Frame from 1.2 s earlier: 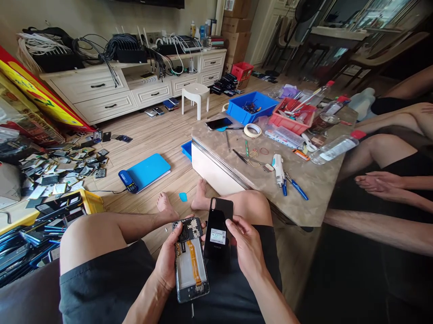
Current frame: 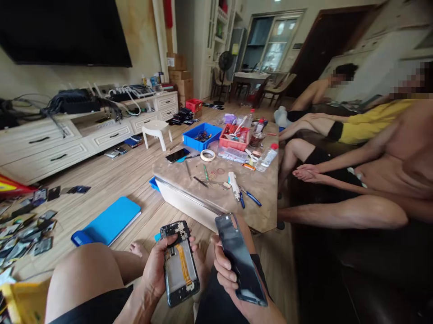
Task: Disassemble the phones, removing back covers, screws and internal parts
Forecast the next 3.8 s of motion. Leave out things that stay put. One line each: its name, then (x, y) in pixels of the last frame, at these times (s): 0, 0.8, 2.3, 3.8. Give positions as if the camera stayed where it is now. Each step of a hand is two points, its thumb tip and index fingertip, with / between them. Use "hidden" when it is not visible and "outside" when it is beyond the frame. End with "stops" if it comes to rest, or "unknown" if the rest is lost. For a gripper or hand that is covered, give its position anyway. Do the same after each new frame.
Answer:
opened phone body with orange flex cable: (179, 263) (211, 194) (205, 197) hidden
black phone back cover with white label: (240, 259) (278, 277) (163, 262) (3, 239)
small black motherboard cover plate: (175, 233) (215, 183) (209, 187) hidden
left hand: (180, 237)/(187, 231) (217, 186)/(211, 177) (167, 278)/(173, 283) (20, 246)/(21, 254)
right hand: (230, 243)/(216, 241) (281, 273)/(270, 268) (177, 253)/(177, 263) unknown

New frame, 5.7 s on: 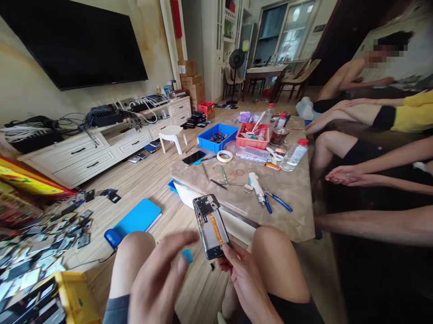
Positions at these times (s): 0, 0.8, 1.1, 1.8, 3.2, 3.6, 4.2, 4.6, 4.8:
opened phone body with orange flex cable: (212, 226) (188, 279) (190, 278) (191, 285) hidden (176, 285) (178, 271) (180, 269) (180, 268)
small black motherboard cover plate: (206, 204) (188, 245) (190, 246) (189, 253) hidden hidden hidden hidden hidden
left hand: (183, 232)/(182, 216) (183, 236)/(209, 238) (186, 237)/(210, 241) (188, 240)/(206, 247) unknown
right hand: (223, 244)/(216, 245) (196, 252)/(199, 226) (199, 258)/(195, 235) (200, 257)/(194, 244) unknown

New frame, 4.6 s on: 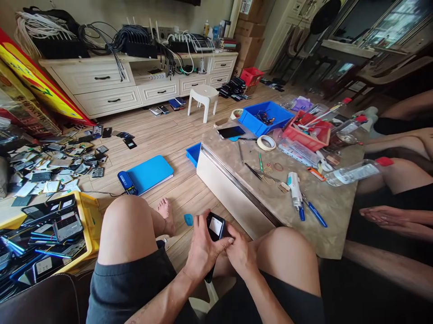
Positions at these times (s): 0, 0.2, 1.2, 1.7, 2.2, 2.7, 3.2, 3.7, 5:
opened phone body with orange flex cable: (213, 243) (214, 243) (211, 239) (212, 234) (213, 228) (213, 229) (214, 231) stops
left hand: (229, 235)/(211, 211) (228, 235)/(211, 211) (222, 228)/(210, 209) unknown
right hand: (221, 237)/(213, 222) (221, 236)/(212, 223) (221, 230)/(212, 222) (213, 237)/(220, 211) (223, 238)/(225, 212) (224, 237)/(225, 213) (224, 235)/(223, 213) (225, 235)/(223, 214) (222, 236)/(219, 215)

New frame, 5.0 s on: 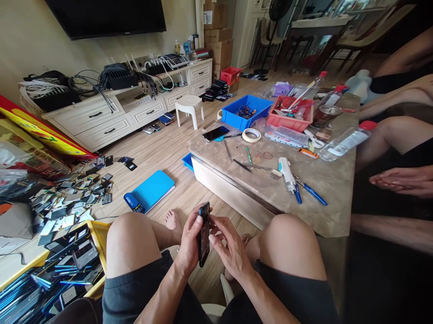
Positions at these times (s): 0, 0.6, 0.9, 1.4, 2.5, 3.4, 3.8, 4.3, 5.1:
opened phone body with orange flex cable: (204, 234) (208, 232) (208, 231) (210, 233) (206, 236) (215, 239) (218, 241) (219, 243) (219, 248)
small black motherboard cover plate: (204, 212) hidden hidden hidden hidden (214, 214) (217, 216) (220, 217) (242, 207)
left hand: (201, 214)/(206, 207) (217, 229)/(204, 213) (217, 230)/(204, 213) (217, 231)/(205, 213) (212, 232)/(202, 214) (207, 215)/(216, 217) (209, 216)/(225, 218) (210, 217)/(226, 220) (210, 217)/(231, 224)
right hand: (211, 235)/(207, 216) (212, 235)/(209, 230) (213, 236)/(209, 228) (214, 237)/(209, 228) (207, 239)/(205, 228) (226, 228)/(218, 217) (229, 229)/(228, 210) (224, 226)/(224, 208) (249, 211)/(241, 213)

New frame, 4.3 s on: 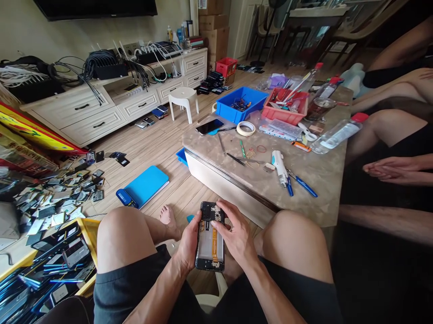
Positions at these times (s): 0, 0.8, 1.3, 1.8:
small black motherboard cover plate: (212, 212) (234, 201) (231, 201) (211, 210)
left hand: (203, 211)/(218, 214) (202, 211)/(224, 218) (193, 208)/(215, 211) (195, 209)/(216, 214)
right hand: (216, 220)/(216, 202) (241, 204)/(233, 207) (236, 206)/(232, 205) (220, 215)/(214, 207)

